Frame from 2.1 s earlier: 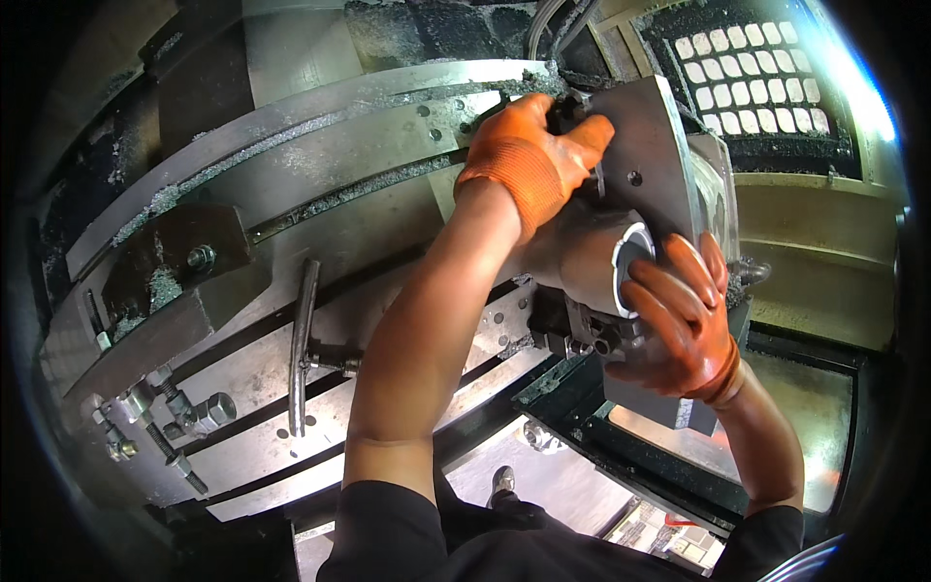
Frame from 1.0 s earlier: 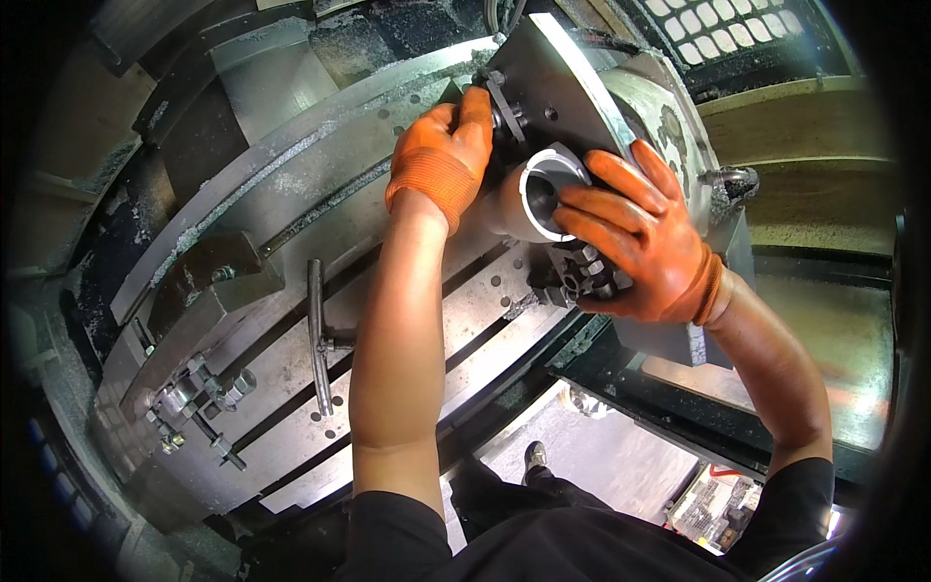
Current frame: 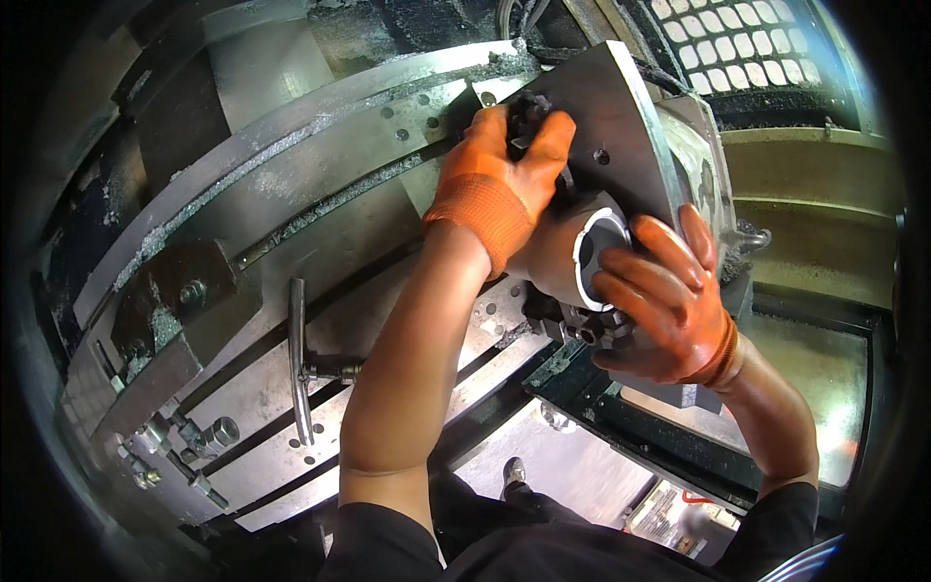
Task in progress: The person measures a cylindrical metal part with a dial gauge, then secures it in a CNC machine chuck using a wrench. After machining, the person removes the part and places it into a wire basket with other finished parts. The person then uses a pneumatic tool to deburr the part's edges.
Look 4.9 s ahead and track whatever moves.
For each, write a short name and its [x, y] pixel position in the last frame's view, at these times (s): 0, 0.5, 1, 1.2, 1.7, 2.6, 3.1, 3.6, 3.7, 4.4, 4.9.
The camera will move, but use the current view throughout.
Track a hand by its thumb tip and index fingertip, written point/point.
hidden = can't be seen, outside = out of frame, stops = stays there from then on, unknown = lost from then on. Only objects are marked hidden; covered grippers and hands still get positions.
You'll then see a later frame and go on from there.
steel clamp nut: [524, 125] [532, 153] [519, 149] [530, 151] [526, 137] [524, 144] stops
left hand: [569, 122]/[531, 124] [507, 105]/[493, 152] [540, 124]/[502, 148] [521, 95]/[488, 129] [547, 98]/[515, 133] [548, 290]/[554, 259] [629, 320]/[619, 289] [594, 304]/[583, 267] [608, 319]/[579, 270] [594, 315]/[576, 280] [591, 318]/[584, 285]
right hand: [626, 355]/[616, 285] [623, 349]/[606, 275] [625, 343]/[608, 276] [625, 342]/[609, 274] [625, 341]/[605, 276] [619, 319]/[602, 259] [611, 312]/[604, 246] [609, 325]/[604, 245] [611, 321]/[603, 245] [623, 313]/[604, 253] [621, 317]/[604, 255]

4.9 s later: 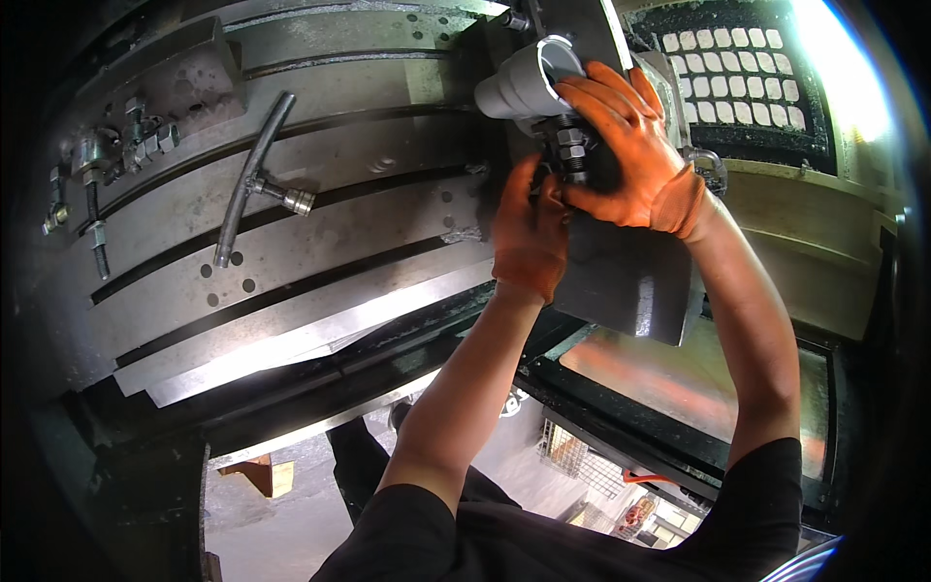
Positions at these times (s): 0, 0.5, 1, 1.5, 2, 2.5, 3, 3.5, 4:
T-handle socket wrench: [258, 183] [258, 183] [258, 183] [258, 183] [267, 171] [458, 186] [480, 202] [476, 172] [420, 143]
left hand: [548, 181]/[545, 158] [548, 188]/[552, 152] [571, 198]/[561, 175] [552, 204]/[547, 175] [272, 188]/[253, 170] [477, 174]/[474, 185] [470, 152]/[502, 179] [497, 200]/[489, 165] [433, 136]/[444, 127]
right hand: [578, 181]/[566, 88] [570, 186]/[563, 89] [574, 181]/[563, 90] [565, 179]/[558, 82] [559, 175]/[553, 83] [561, 184]/[556, 90] [559, 177]/[550, 88] [557, 182]/[553, 87] [558, 189]/[557, 97]

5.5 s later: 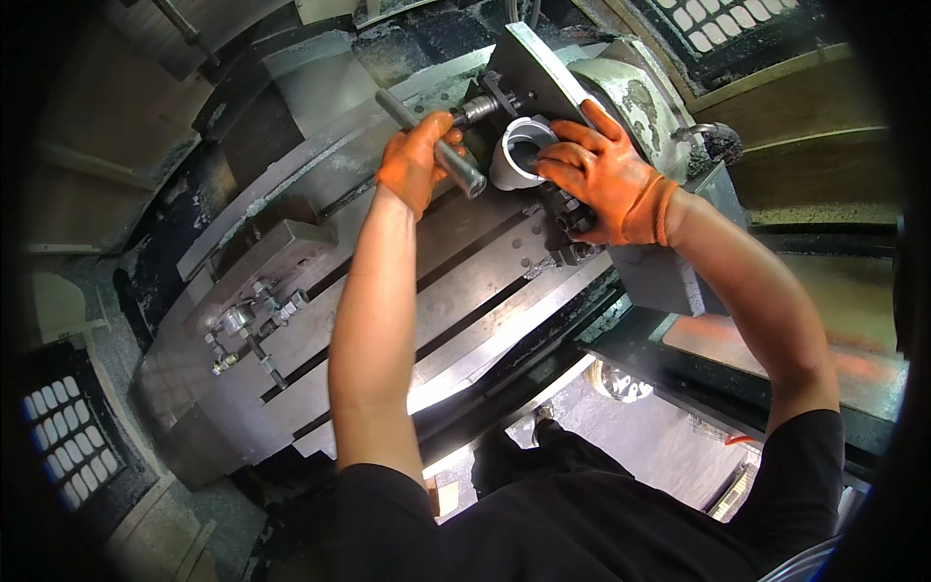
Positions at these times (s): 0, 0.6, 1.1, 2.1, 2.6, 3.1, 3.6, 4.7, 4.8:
T-handle socket wrench: [436, 137] [428, 127] [423, 124] [506, 262] [509, 251] [514, 247] [514, 250] [413, 220] [408, 194]
left hand: [444, 109]/[449, 122] [430, 103]/[436, 123] [428, 106]/[418, 126] [493, 221]/[514, 243] [511, 216]/[519, 232] [531, 215]/[525, 234] [519, 251]/[494, 223] [430, 213]/[400, 203] [426, 194]/[400, 186]
right hand: [581, 229]/[542, 165] [577, 224]/[540, 158] [578, 218]/[539, 151] [569, 211]/[529, 144] [569, 213]/[528, 145] [568, 211]/[526, 141] [566, 217]/[523, 145] [571, 218]/[533, 148] [571, 220]/[534, 149]

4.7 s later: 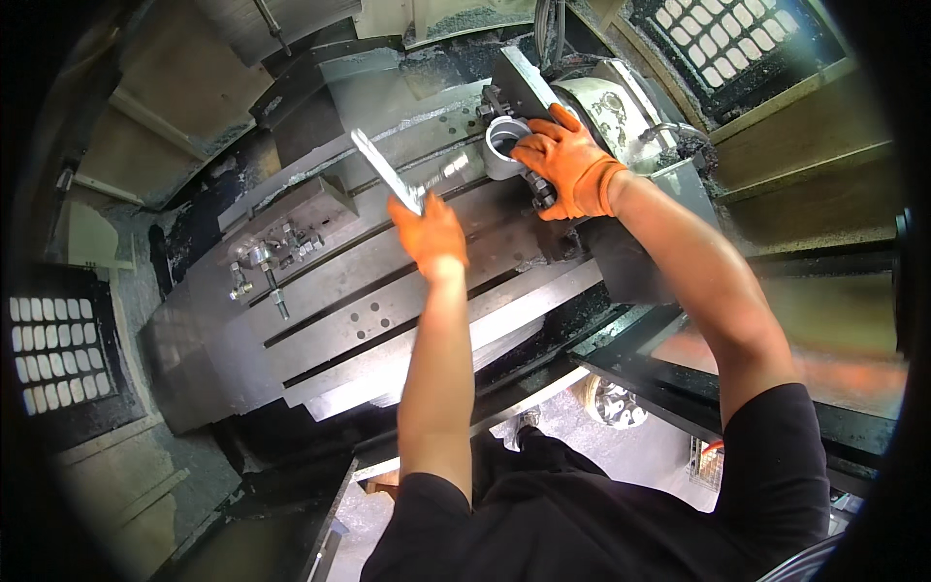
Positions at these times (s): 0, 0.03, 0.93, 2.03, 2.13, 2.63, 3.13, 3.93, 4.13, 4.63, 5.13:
T-handle socket wrench: [416, 198] [415, 178] [440, 136] [485, 226] [488, 233] [483, 226] [489, 226] [614, 447] [712, 456] [744, 413] hidden
left hand: [432, 197]/[409, 187] [430, 182]/[411, 174] [451, 149]/[441, 152] [498, 235]/[472, 215] [505, 238]/[474, 218] [495, 225]/[475, 217] [497, 227]/[477, 218] [611, 463]/[614, 442] [645, 477]/[657, 457] [479, 449]/[471, 439] [462, 404]/[457, 404]
right hand: [548, 210]/[517, 149] [548, 211]/[518, 150] [546, 215]/[515, 155] [551, 203]/[514, 144] [551, 203]/[513, 145] [542, 203]/[508, 149] [547, 206]/[512, 150] [641, 482]/[638, 467] [717, 482]/[720, 473] [759, 409]/[762, 409] [762, 422]/[769, 423]

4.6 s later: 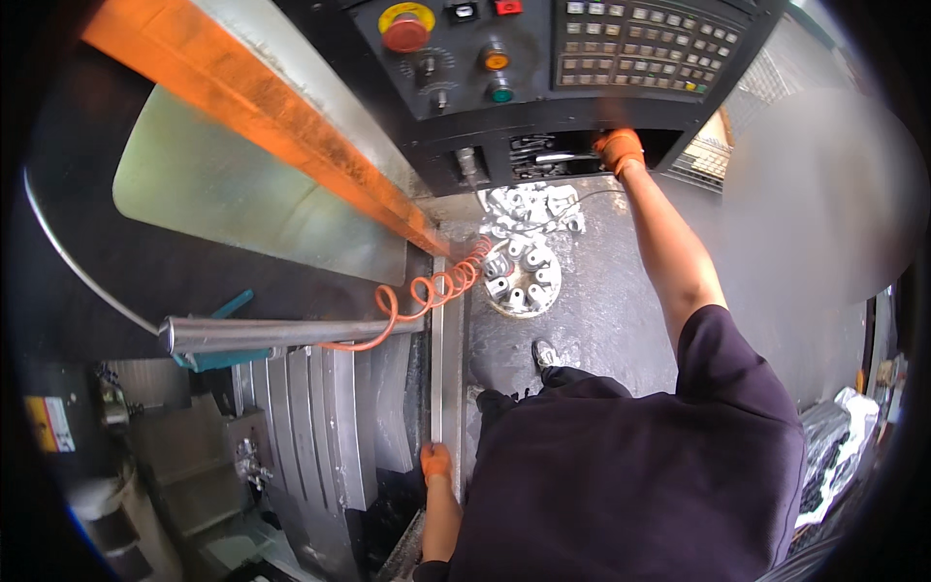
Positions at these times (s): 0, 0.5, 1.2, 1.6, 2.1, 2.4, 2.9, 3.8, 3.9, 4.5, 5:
sliding machine door with window and air gun: [240, 196] [240, 196] [240, 196] [240, 196] [240, 196] [240, 196] [240, 196] [240, 196] [240, 196] [240, 196] [306, 175]
left hand: [439, 441]/[436, 438] [370, 433]/[383, 433] [254, 321]/[256, 321] [215, 340]/[231, 331] [226, 313]/[231, 307] [223, 311]/[235, 312] [245, 339]/[242, 334] [463, 456]/[454, 454] [469, 478]/[461, 478] outside outside
right hand: [588, 132]/[599, 123] [606, 133]/[624, 116] [536, 346]/[536, 333] [497, 360]/[503, 351] [316, 374]/[319, 363] [241, 340]/[256, 351] [245, 350]/[262, 349] [528, 114]/[527, 120] [511, 86]/[509, 99] [435, 164]/[432, 167] [320, 296]/[312, 273]

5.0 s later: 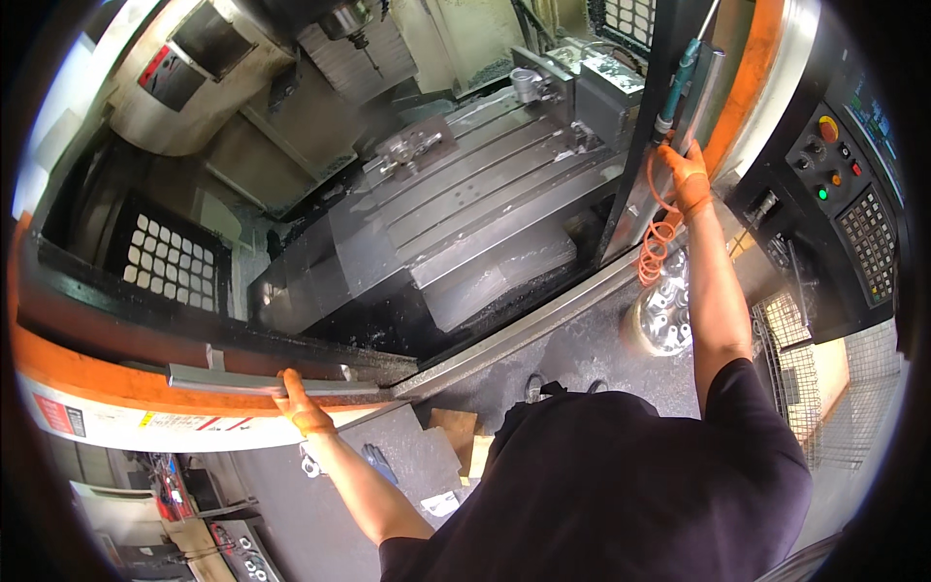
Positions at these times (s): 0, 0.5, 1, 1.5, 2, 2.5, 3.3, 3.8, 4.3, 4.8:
sliding machine door with window and air gun: [713, 102] [666, 109] [623, 130] [586, 116] [550, 114] [558, 204] stops
sliding machine door with window: [189, 371] [214, 341] [257, 289] [279, 285] [264, 285] [286, 332] stops
silver cast metal part: [662, 324] [662, 324] [662, 324] [662, 324] [662, 324] [662, 324] [662, 324] [667, 333] [665, 360] [689, 449]
silver cast metal part: [671, 335] [671, 335] [671, 335] [671, 335] [671, 335] [671, 335] [671, 335] [684, 331] [731, 382] [826, 410]
left hand: [290, 374]/[281, 370] [357, 337]/[355, 337] [468, 277]/[462, 279] [469, 259]/[480, 251] [474, 260]/[468, 240] [479, 407]/[474, 404] [636, 377]/[615, 369] [673, 339]/[647, 334] [665, 361]/[644, 359] [684, 449]/[663, 444]
right hand: [659, 147]/[663, 135] [584, 185]/[586, 176] [503, 235]/[514, 222] [517, 231]/[528, 209] [494, 245]/[504, 221] [626, 383]/[633, 367] [675, 339]/[684, 331] [683, 345]/[687, 338] [727, 393]/[732, 389] [821, 418]/[815, 420]

